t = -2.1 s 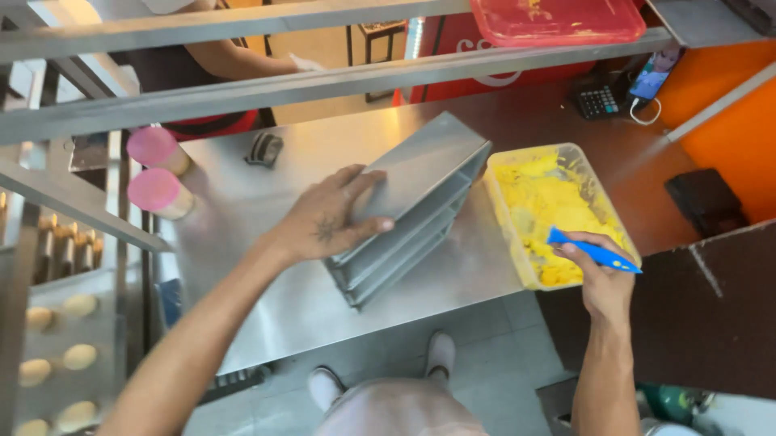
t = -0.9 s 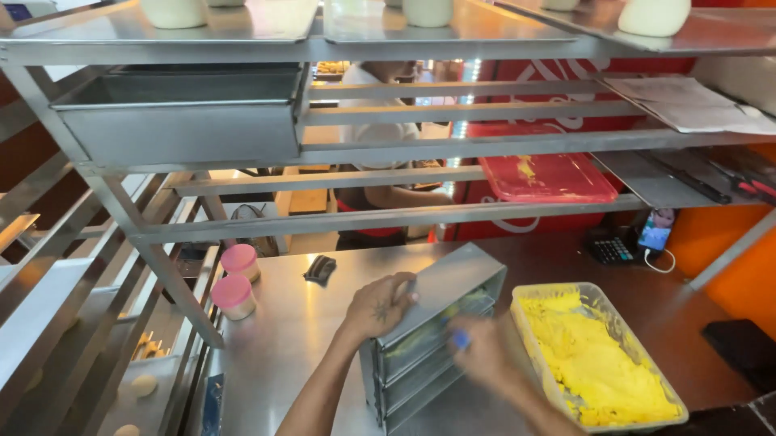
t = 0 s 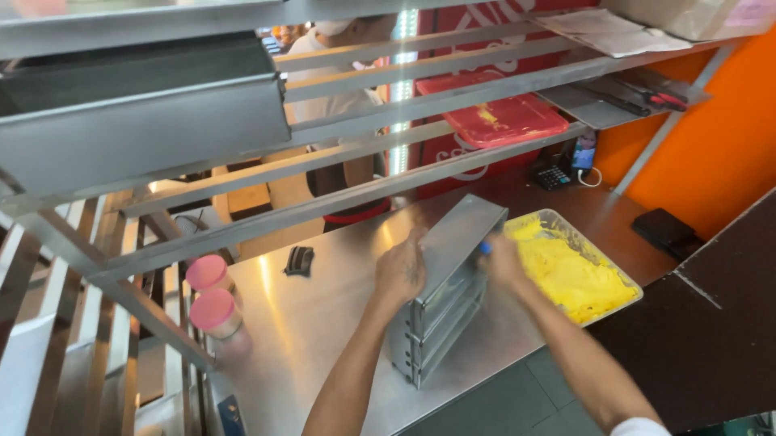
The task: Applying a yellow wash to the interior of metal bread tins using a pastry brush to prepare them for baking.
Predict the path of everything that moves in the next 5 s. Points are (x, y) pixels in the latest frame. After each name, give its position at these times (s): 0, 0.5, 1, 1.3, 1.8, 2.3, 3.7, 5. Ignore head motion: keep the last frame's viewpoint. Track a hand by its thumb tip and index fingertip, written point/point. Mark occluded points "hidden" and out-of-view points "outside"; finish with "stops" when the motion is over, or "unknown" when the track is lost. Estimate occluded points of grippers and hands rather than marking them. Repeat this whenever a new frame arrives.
triple metal bread tin: (446, 285) (456, 269) (477, 263) (471, 262) (458, 256) (452, 265) (454, 270) (468, 266)
blue-handled pastry brush: (485, 247) (471, 303) (608, 259) (519, 238) (465, 288) (525, 251) (520, 234) (502, 283)
left hand: (417, 247)/(421, 229) (415, 247)/(421, 226) (433, 238)/(430, 228) (431, 234)/(430, 227) (422, 235)/(426, 229) (420, 239)/(428, 232) (419, 239)/(427, 229) (422, 232)/(422, 227)
right hand: (477, 264)/(473, 245) (468, 302)/(462, 294) (594, 259)/(592, 257) (516, 246)/(508, 239) (450, 306)/(441, 303) (516, 266)/(508, 258) (506, 248)/(496, 247) (499, 289)/(494, 289)

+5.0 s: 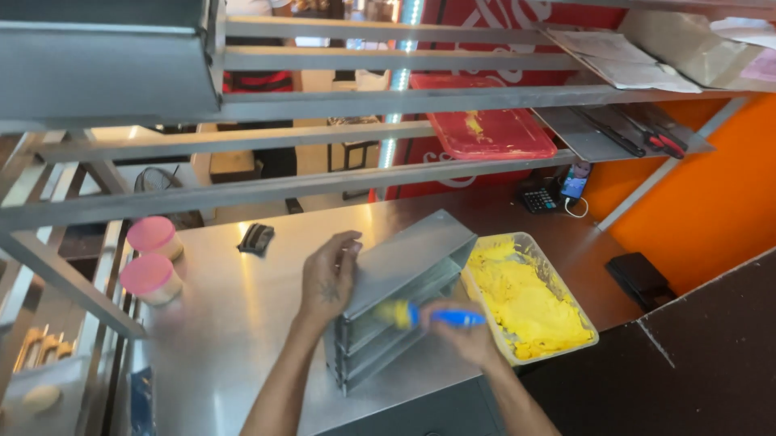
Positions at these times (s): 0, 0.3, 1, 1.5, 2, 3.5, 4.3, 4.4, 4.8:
triple metal bread tin: (400, 291) (417, 296) (412, 292) (388, 304) (368, 301) (357, 304) (357, 301) (349, 306) (339, 312)
blue-handled pastry brush: (433, 316) (456, 327) (573, 289) (564, 307) (443, 298) (459, 298) (409, 292) (401, 294) (487, 312)
left hand: (355, 246)/(361, 239) (343, 248)/(343, 239) (387, 348)/(340, 311) (386, 318)/(338, 265) (379, 325)/(335, 267) (375, 327)/(319, 274) (358, 331)/(301, 282) (354, 341)/(294, 287) (333, 374)/(280, 304)
right hand: (429, 322)/(423, 321) (458, 330)/(449, 323) (563, 294)/(563, 291) (552, 305)/(550, 295) (441, 291)/(434, 285) (451, 299)/(445, 291) (405, 294)/(395, 293) (387, 297)/(384, 301) (470, 314)/(468, 308)

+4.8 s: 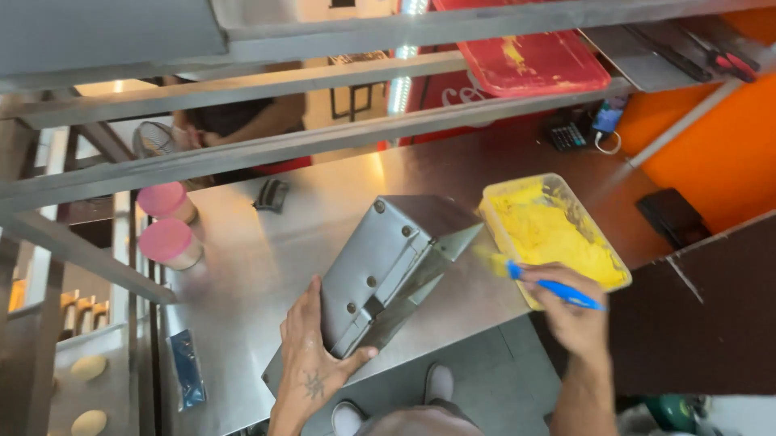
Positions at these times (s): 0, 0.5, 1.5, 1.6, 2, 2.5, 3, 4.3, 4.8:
triple metal bread tin: (378, 285) (378, 284) (366, 291) (365, 293) (370, 285) (369, 289) (483, 107) outside outside
blue-handled pastry brush: (542, 282) (461, 249) (406, 344) (448, 355) (468, 332) (659, 331) outside outside (725, 259)
left hand: (377, 350)/(314, 278) (371, 351)/(309, 290) (343, 378)/(277, 324) (344, 378)/(278, 323) (347, 363)/(282, 314) (351, 368)/(273, 321) (431, 135)/(420, 120) (523, 62)/(603, 9) (483, 31)/outside
right hand: (523, 283)/(520, 277) (456, 254)/(446, 254) (407, 349)/(392, 347) (455, 358)/(439, 353) (464, 339)/(454, 331) (643, 334)/(648, 327) outside outside unknown

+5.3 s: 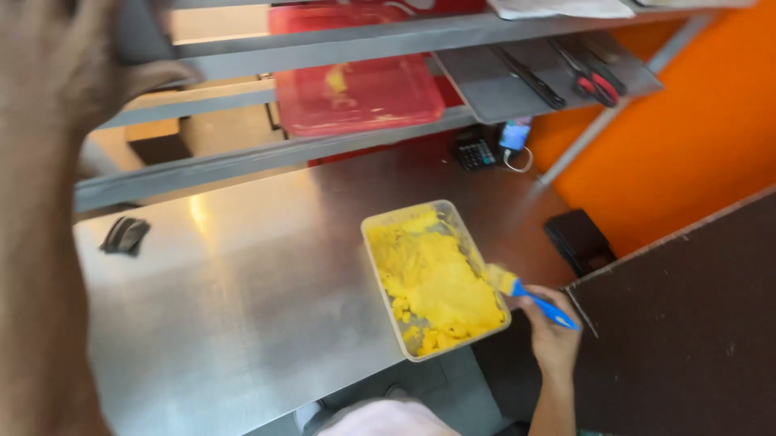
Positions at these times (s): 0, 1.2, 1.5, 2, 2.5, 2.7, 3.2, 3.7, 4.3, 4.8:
triple metal bread tin: (143, 30) (108, 47) stops
blue-handled pastry brush: (533, 299) (471, 302) (430, 302) hidden hidden hidden hidden hidden hidden hidden
plastic tub of yellow spread: (434, 280) (434, 280) (434, 280) (434, 280) (434, 280) (434, 280) (434, 280) (433, 286) (418, 275) (418, 262)
red plastic lid: (354, 82) (353, 104) (355, 146) (593, 372) (464, 288) (424, 282) (432, 280) (438, 280) (420, 271) (420, 264)
left hand: (198, 81)/outside (331, 151)/(338, 154) (326, 193)/(322, 200) (484, 359)/(482, 368) (435, 209)/(425, 206) (381, 206)/(380, 205) (398, 212)/(386, 197) (396, 317)/(379, 312) (389, 314)/(380, 313) (396, 309)/(388, 316)
right hand: (523, 295)/(528, 288) (466, 306)/(465, 301) (423, 308)/(422, 297) (509, 265)/(499, 239) (571, 349)/(554, 322) (561, 306)/(558, 300) (530, 251)/(521, 243) (486, 193)/(493, 213) (336, 209)/(345, 215) unknown

